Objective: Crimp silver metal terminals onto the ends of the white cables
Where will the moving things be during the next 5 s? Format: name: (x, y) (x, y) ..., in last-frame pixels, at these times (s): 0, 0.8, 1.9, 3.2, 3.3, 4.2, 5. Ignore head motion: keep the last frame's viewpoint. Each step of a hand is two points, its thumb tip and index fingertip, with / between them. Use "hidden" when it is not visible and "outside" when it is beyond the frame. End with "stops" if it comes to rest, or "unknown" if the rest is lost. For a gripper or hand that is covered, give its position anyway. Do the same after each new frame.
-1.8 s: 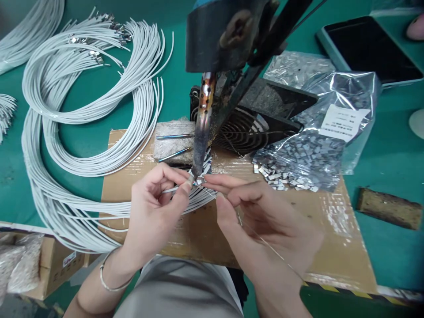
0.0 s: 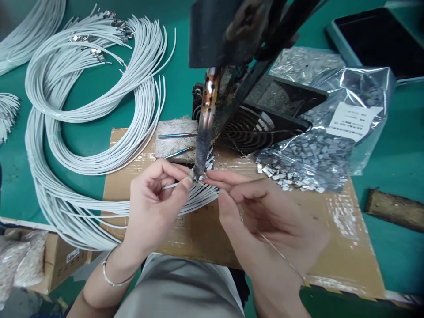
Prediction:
right hand: (215, 195)/(225, 208) (213, 196)/(222, 208) (213, 196)/(219, 206) (211, 195)/(217, 205) (213, 195)/(219, 205) (211, 195)/(215, 202) (211, 195)/(215, 201)

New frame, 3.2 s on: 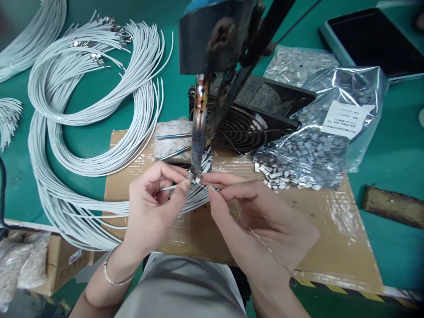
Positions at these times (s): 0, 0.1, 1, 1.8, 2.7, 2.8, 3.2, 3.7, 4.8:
white cable: (169, 188) (169, 188) (170, 189) (171, 189) (200, 260) (211, 256) stops
white cable: hidden hidden hidden hidden hidden hidden (153, 211) (153, 212) (190, 238)
thin solder wire: (250, 228) (250, 228) (249, 229) (249, 229) (375, 221) (371, 223) (351, 241) (332, 240) (292, 268)
small silver terminal: (197, 180) (197, 180) (198, 181) (199, 181) (231, 259) (231, 255) stops
small silver terminal: hidden hidden hidden hidden hidden hidden hidden (270, 202) (230, 236)
left hand: (190, 180)/(187, 187) (190, 180)/(187, 187) (190, 180)/(187, 189) (190, 181)/(189, 188) (179, 235)/(191, 229) (166, 221)/(174, 214) (161, 217)/(169, 218) (154, 223)/(169, 224) (220, 231)/(216, 241)
right hand: (208, 194)/(213, 202) (210, 193)/(215, 202) (208, 194)/(211, 200) (208, 194)/(211, 199) outside/(351, 206) outside/(338, 209) (301, 201)/(287, 198) (274, 203)/(279, 205) (233, 237)/(228, 236)

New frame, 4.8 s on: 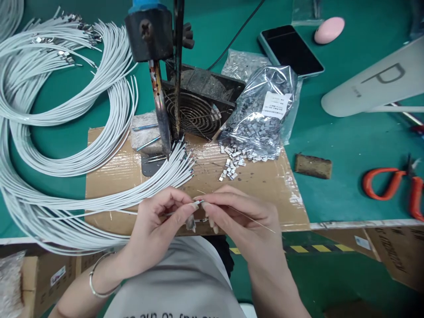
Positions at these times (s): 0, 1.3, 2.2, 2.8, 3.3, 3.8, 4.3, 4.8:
white cable: (170, 213) (176, 210) (168, 206) stops
thin solder wire: (242, 213) (248, 213) (236, 207) (243, 201) (235, 209) (235, 213) (234, 220) (234, 220)
small silver terminal: (200, 202) (202, 203) (193, 200) (201, 196) (193, 199) stops
left hand: (193, 201)/(192, 212) (193, 204)/(193, 216) (185, 198)/(185, 201) (184, 195)/(182, 202) stops
right hand: (203, 204)/(197, 201) (201, 205)/(203, 210) (195, 199)/(188, 194) (204, 189)/(203, 193) (195, 198)/(191, 198) (197, 198)/(194, 198) (197, 198)/(191, 200) (200, 197)/(193, 197)

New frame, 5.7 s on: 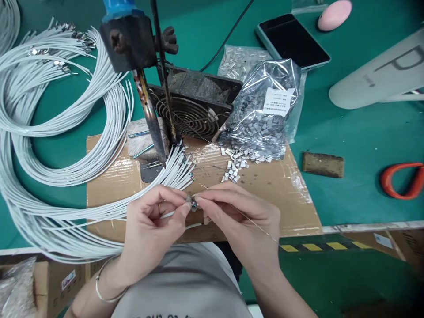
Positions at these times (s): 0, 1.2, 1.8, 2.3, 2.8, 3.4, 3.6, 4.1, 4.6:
white cable: (168, 215) (154, 196) (145, 188) (144, 183) stops
thin solder wire: (244, 214) (230, 210) (218, 203) (217, 199) stops
small silver terminal: (195, 203) (181, 180) (170, 170) stops
left hand: (187, 206)/(185, 209) (175, 187)/(169, 190) (165, 176)/(160, 179) stops
right hand: (198, 198)/(195, 200) (207, 186)/(209, 202) (186, 183)/(192, 193) (185, 178)/(190, 188) (184, 179)/(190, 188) stops

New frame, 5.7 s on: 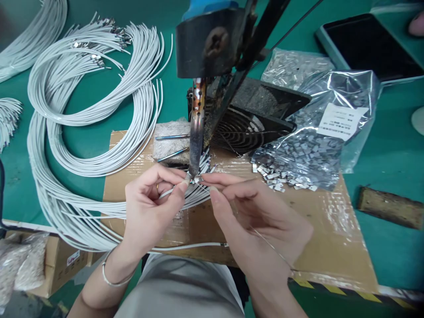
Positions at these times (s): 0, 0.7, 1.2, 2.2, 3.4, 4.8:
white cable: (166, 193) (167, 193) (167, 193) (187, 236) (195, 243) hidden
white cable: hidden hidden hidden hidden (205, 272) (189, 228)
thin solder wire: (252, 229) (252, 229) (250, 228) (332, 208) (322, 239) (277, 259)
small silver terminal: (197, 179) (197, 180) (197, 181) (222, 233) (227, 234) hidden
small silver terminal: hidden hidden hidden hidden (262, 201) (217, 230)
left hand: (188, 182)/(184, 188) (190, 183)/(187, 188) (188, 183)/(188, 188) (206, 233)/(209, 242) (226, 280)/(226, 272) (205, 226)/(203, 233)
right hand: (210, 192)/(216, 204) (209, 193)/(213, 202) (209, 192)/(212, 201) (417, 210)/(315, 200) (263, 201)/(267, 203) (217, 228)/(211, 231)

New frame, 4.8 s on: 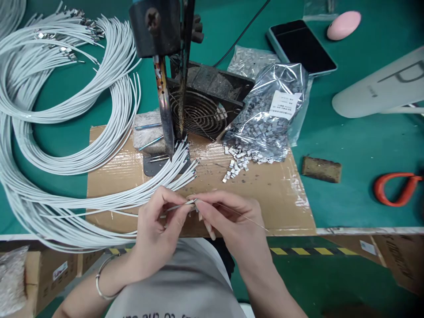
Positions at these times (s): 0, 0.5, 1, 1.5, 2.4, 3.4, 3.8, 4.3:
white cable: (172, 208) (170, 206) (171, 207) (170, 211) (166, 203) stops
thin solder wire: (240, 215) (240, 213) (244, 220) (231, 222) (232, 209) (237, 203) (234, 207) (234, 205)
small silver terminal: (195, 202) (194, 206) (194, 205) (192, 202) (189, 200) (195, 192) (189, 193) (189, 194)
left hand: (187, 203)/(184, 209) (183, 207)/(183, 217) (187, 203)/(180, 213) (186, 197)/(180, 213) (181, 194)/(181, 200) (181, 190)/(178, 198) (182, 194)/(181, 200) (181, 196)/(182, 202)
right hand: (194, 201)/(190, 204) (193, 206)/(190, 209) (196, 208)/(193, 214) (190, 202)/(189, 206) (191, 196)/(182, 192) (196, 185)/(195, 188) (193, 187)/(188, 188) (192, 187)/(187, 187)

